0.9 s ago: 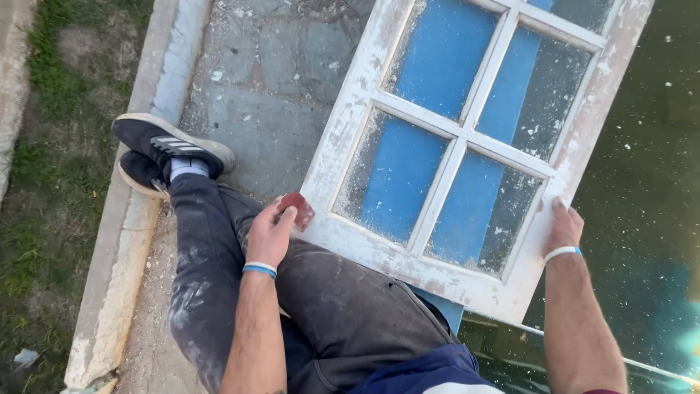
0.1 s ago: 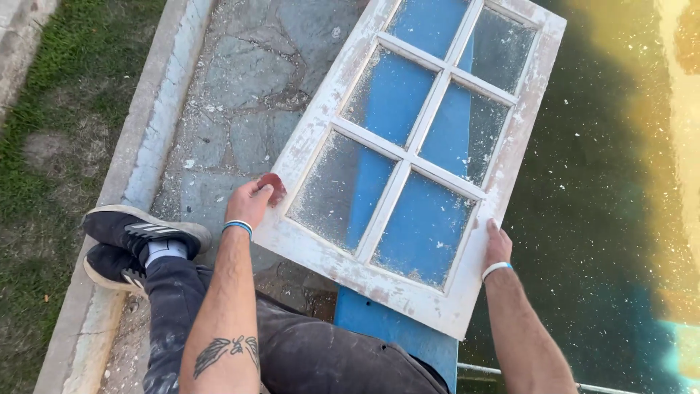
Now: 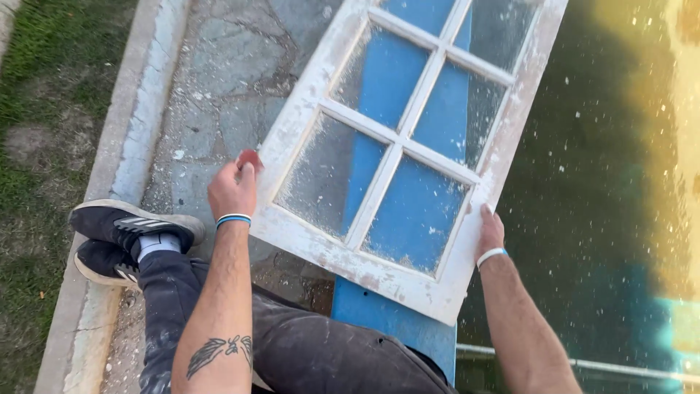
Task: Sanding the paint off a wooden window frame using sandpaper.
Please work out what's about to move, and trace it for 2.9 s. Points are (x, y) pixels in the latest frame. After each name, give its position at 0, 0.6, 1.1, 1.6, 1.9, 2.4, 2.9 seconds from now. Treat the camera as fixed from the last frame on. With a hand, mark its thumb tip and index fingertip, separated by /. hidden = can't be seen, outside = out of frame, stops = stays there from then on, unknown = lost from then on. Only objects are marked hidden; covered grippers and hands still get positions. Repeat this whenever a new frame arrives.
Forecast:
white wooden window frame with glass panes: (421, 96) (398, 140) (397, 143) (393, 166) (392, 167) (388, 175) (391, 205)
reddish-brown piece of sandpaper: (249, 162) (471, 242) (493, 200) (482, 264) (476, 251) (463, 299) (436, 320)
left hand: (257, 169)/(255, 169) (473, 251)/(478, 245) (480, 227)/(489, 225) (471, 261)/(484, 264) (469, 245)/(469, 244) (454, 281)/(454, 282) (421, 331)/(425, 328)
right hand: (487, 204)/(484, 211) (429, 312)/(457, 291) (426, 320)/(460, 296) (429, 318)/(464, 294) (427, 313)/(462, 292) (427, 309)/(459, 293) (432, 341)/(441, 325)

